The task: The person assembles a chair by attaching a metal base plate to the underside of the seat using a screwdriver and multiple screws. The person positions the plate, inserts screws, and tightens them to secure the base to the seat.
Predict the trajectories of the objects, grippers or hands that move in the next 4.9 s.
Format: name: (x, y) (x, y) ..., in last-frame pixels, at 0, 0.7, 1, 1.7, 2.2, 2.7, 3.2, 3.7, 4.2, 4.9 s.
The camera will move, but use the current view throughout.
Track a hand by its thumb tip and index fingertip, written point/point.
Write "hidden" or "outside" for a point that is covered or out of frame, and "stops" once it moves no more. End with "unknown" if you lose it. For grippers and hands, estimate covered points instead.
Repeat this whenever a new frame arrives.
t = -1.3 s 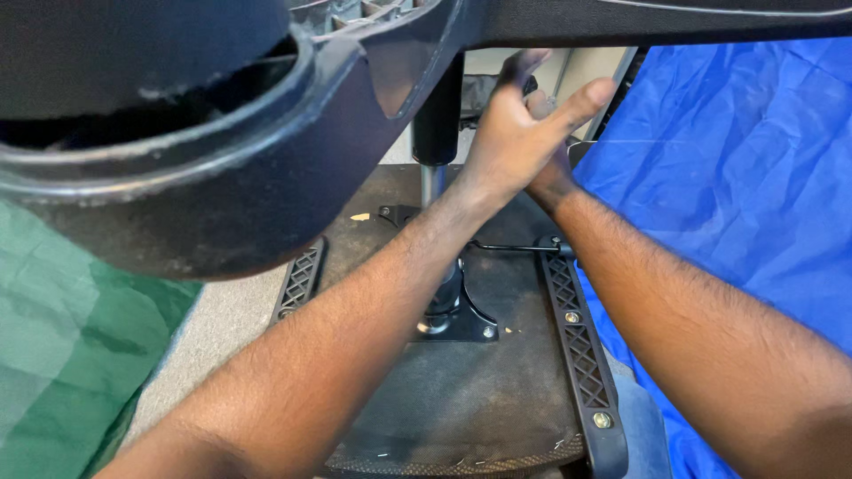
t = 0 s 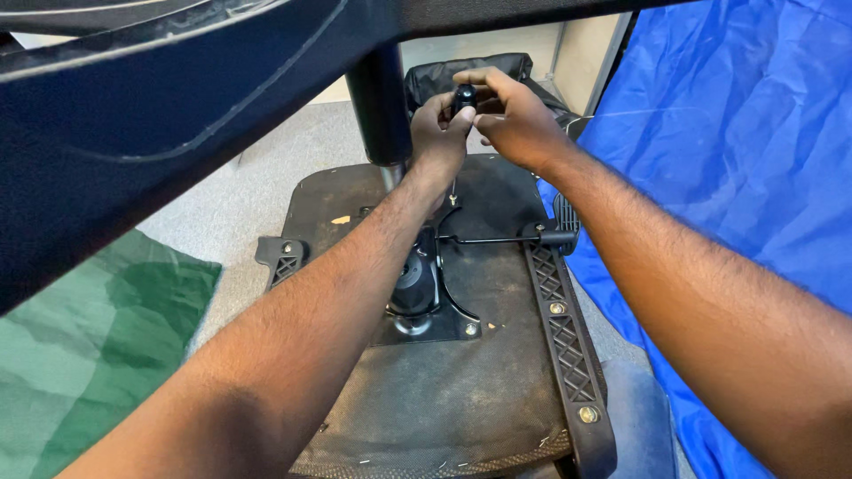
left hand: (470, 110)/(466, 97) (477, 135)/(457, 118) (473, 129)/(464, 117) (473, 132)/(430, 98) (473, 125)/(431, 93) (464, 129)/(429, 88) (471, 119)/(446, 99) (465, 122)/(459, 96) (455, 126)/(457, 111) (463, 143)/(472, 126)
right hand: (479, 124)/(458, 82) (443, 117)/(468, 92) (467, 114)/(462, 81) (450, 120)/(473, 93) (466, 112)/(457, 78) (457, 129)/(467, 78) (464, 113)/(455, 84) (452, 122)/(454, 92) (454, 125)/(441, 94) (453, 134)/(456, 104)

